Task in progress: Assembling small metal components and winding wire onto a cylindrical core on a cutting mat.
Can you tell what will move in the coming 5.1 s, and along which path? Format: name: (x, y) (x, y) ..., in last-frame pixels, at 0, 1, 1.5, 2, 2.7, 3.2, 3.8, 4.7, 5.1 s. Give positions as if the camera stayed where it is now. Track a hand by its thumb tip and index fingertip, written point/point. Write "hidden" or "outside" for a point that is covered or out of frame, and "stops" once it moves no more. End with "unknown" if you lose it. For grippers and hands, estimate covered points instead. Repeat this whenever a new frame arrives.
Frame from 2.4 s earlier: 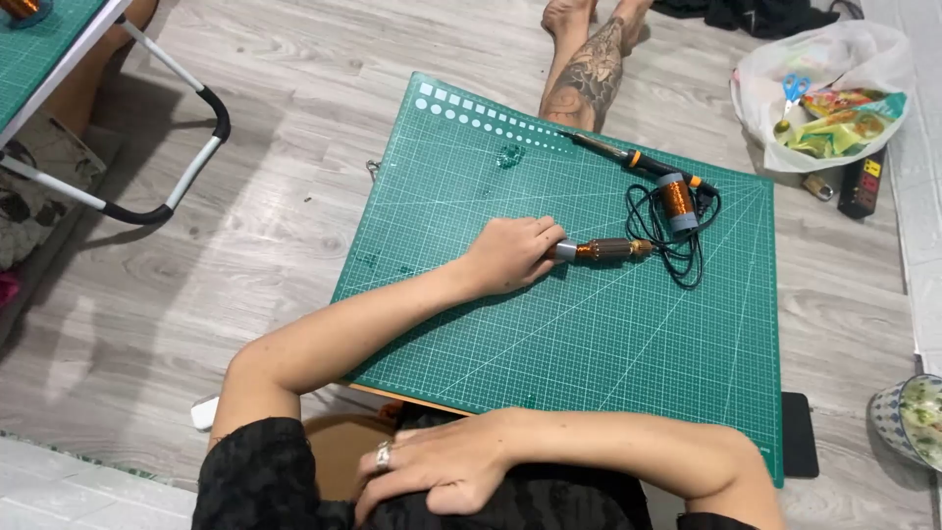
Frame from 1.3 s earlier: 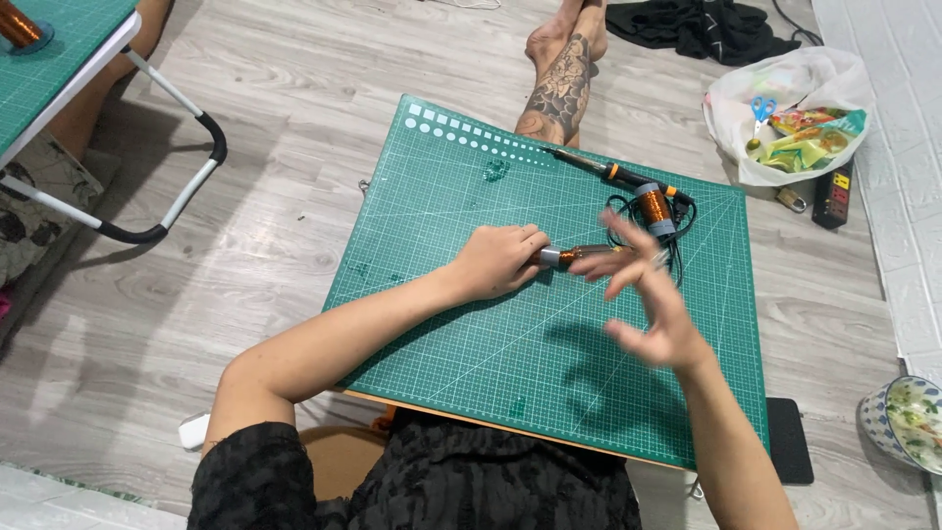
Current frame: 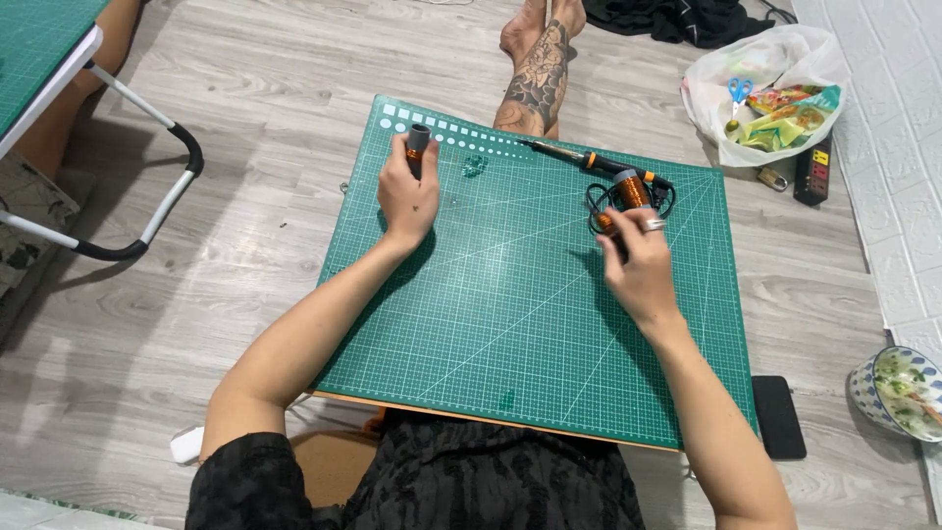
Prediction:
narrow gray tube with copper wire winding: (417, 150) (334, 138) (499, 214) (524, 259) (531, 269) (533, 283) (541, 298) (532, 253) (532, 259)
brown spindle tool with copper wire and brass end: (615, 236) (773, 204) (628, 235) (615, 246) (613, 256) stops
left hand: (433, 138)/(425, 146) (343, 121)/(348, 128) (520, 219)/(507, 211) (533, 265)/(535, 245) (541, 279)/(539, 252) (544, 293)/(548, 262) (538, 297)/(535, 292) (543, 268)/(547, 242) (539, 279)/(548, 244)
right hand: (601, 233)/(606, 212) (760, 209)/(777, 179) (615, 233)/(617, 212) (603, 249)/(609, 227) (537, 299)/(545, 218) (534, 279)/(532, 259) (586, 264)/(583, 250) (537, 296)/(546, 299) (536, 289)/(541, 285)

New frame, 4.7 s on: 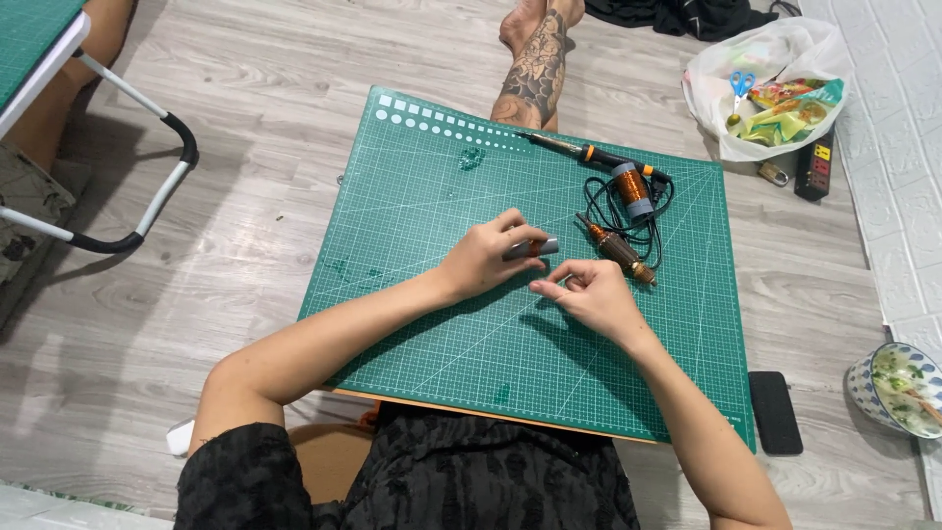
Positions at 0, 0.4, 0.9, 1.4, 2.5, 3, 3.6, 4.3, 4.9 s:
narrow gray tube with copper wire winding: (533, 249) (533, 254) (528, 249) (523, 225) (528, 250) (532, 267) (536, 263) (541, 296) (538, 240)
left hand: (544, 264)/(548, 238) (540, 275)/(549, 240) (541, 263)/(542, 237) (524, 220)/(534, 222) (538, 265)/(542, 235) (544, 287)/(542, 253) (543, 277)/(545, 252) (540, 310)/(552, 294) (535, 254)/(553, 225)
right hand: (538, 292)/(547, 294) (537, 285)/(542, 281) (535, 280)/(546, 292) (544, 274)/(536, 270) (557, 269)/(540, 263) (566, 276)/(549, 284) (550, 275)/(546, 279) (563, 269)/(552, 267) (551, 275)/(537, 257)

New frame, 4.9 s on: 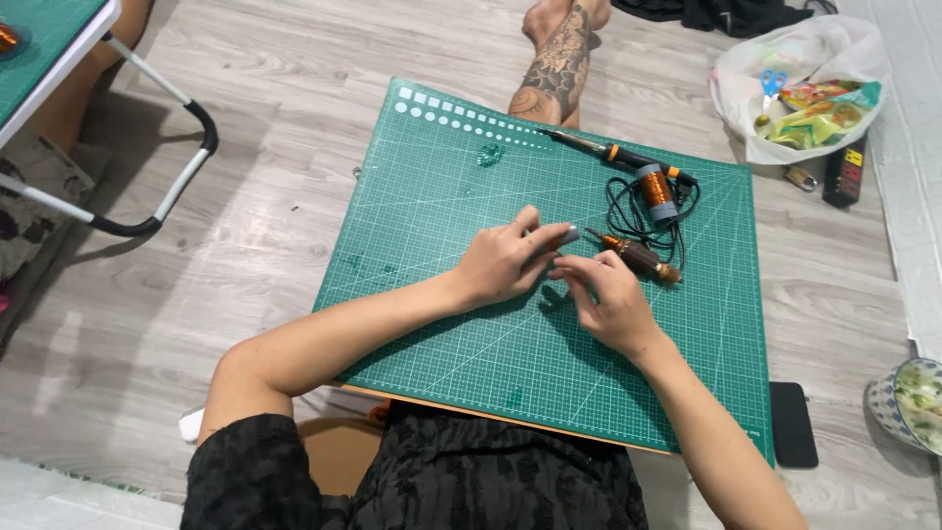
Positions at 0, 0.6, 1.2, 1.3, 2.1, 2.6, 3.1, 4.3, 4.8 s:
narrow gray tube with copper wire winding: (556, 238) (577, 278) (558, 273) (556, 271) (577, 287) (571, 268) (565, 249) (570, 298) (560, 301)
left hand: (552, 252)/(573, 223) (565, 283)/(586, 266) (560, 279)/(562, 264) (556, 273)/(562, 258) (570, 292)/(588, 274) (559, 281)/(569, 274) (559, 253)/(576, 230) (559, 300)/(576, 288) (556, 297)/(561, 287)
right hand: (568, 275)/(555, 256) (588, 271)/(575, 248) (578, 269)/(576, 238) (573, 274)/(573, 237) (573, 268)/(618, 201) (576, 265)/(614, 210) (572, 274)/(604, 235) (572, 272)/(578, 224) (568, 284)/(572, 231)

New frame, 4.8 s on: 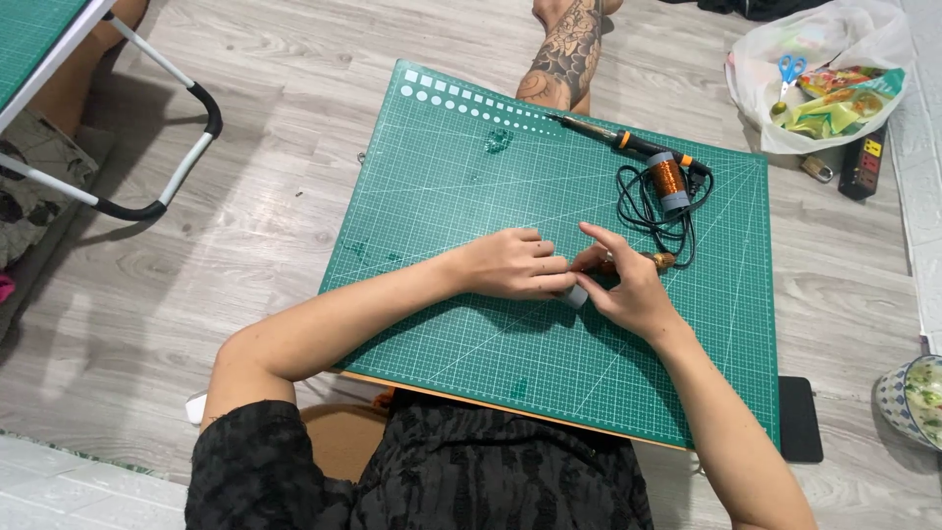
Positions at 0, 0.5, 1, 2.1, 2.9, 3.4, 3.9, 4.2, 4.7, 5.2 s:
narrow gray tube with copper wire winding: (568, 293) (562, 277) (561, 263) (544, 224) (538, 217) (514, 185) (507, 181) (512, 184) (470, 150) (437, 126)
left hand: (563, 289)/(570, 278) (565, 290)/(570, 261) (561, 266)/(568, 246) (559, 227)/(553, 210) (553, 219)/(546, 201) (536, 184)/(521, 170) (529, 177)/(516, 166) (535, 181)/(520, 170) (489, 135)/(484, 132) (456, 113)/(447, 112)
right hand: (577, 275)/(582, 222) (575, 275)/(580, 219) (573, 274)/(576, 225) (584, 254)/(598, 214) (586, 255)/(591, 217) (589, 246)/(609, 211) (590, 245)/(612, 209) (594, 243)/(613, 211) (594, 249)/(619, 205) (623, 236)/(646, 200)

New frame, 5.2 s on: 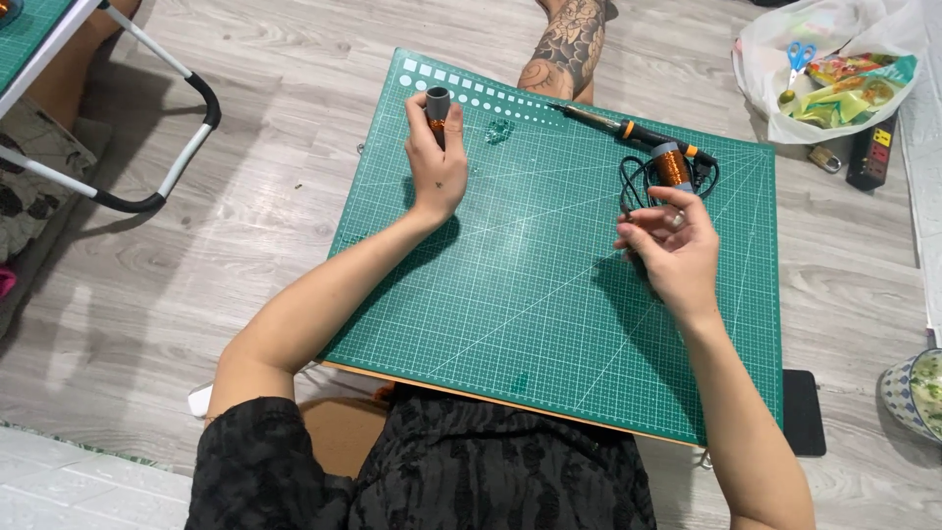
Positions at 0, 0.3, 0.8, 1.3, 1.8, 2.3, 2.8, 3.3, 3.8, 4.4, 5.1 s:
narrow gray tube with copper wire winding: (437, 118) (432, 114) (412, 104) (412, 101) (391, 93) (390, 90) (370, 89) (371, 81) (314, 81) (501, 153) (519, 181)
brown spindle tool with copper wire and brass end: (637, 253) (641, 250) (646, 264) (645, 267) (628, 291) (661, 250) (658, 251) (655, 262) (654, 267) (662, 239) (676, 273)
left hand: (456, 104)/(447, 103) (452, 103)/(442, 94) (428, 91)/(422, 88) (430, 88)/(423, 86) (406, 79)/(397, 78) (406, 78)/(396, 74) (382, 75)/(380, 75) (384, 68)/(377, 66) (319, 64)/(320, 65) (514, 151)/(518, 151) (536, 179)/(537, 182)
right hand: (627, 230)/(651, 193) (609, 254)/(622, 199) (619, 281)/(623, 210) (619, 279)/(631, 203) (601, 318)/(593, 283) (636, 259)/(638, 234) (630, 264)/(627, 238) (629, 278)/(619, 246) (631, 268)/(617, 263) (636, 236)/(654, 216) (607, 239)/(635, 285)

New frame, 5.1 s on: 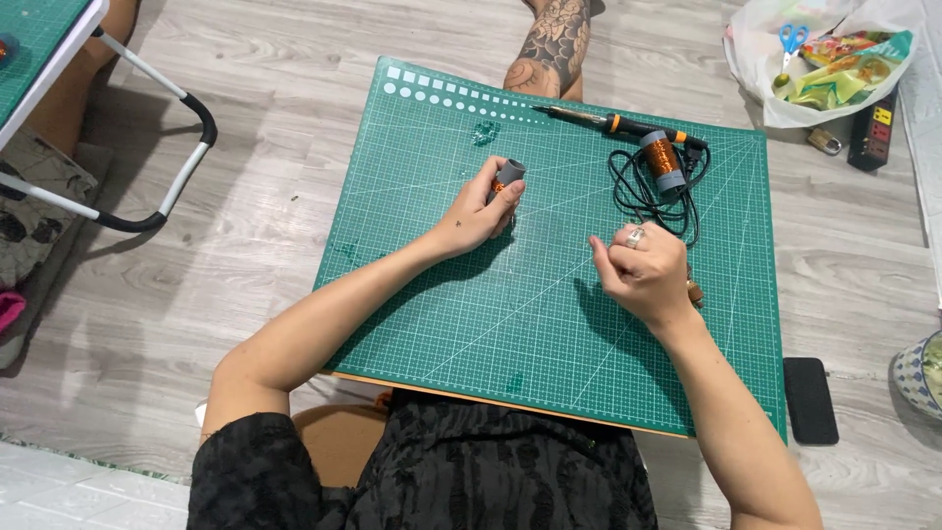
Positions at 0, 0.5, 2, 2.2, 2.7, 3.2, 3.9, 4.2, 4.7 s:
narrow gray tube with copper wire winding: (503, 183) (505, 180) (503, 187) (503, 187) (503, 188) (504, 192) (514, 203) stops
left hand: (519, 180)/(521, 183) (521, 182)/(522, 180) (518, 190)/(520, 186) (518, 190)/(519, 189) (517, 183)/(518, 186) (524, 185)/(520, 185) (536, 202)/(534, 194) stops
right hand: (593, 234)/(624, 279) (495, 464)/(538, 425) outside outside (490, 372)/(485, 348) (532, 262)/(542, 201) (535, 264)/(539, 230) (534, 261)/(535, 225) (547, 250)/(548, 247)

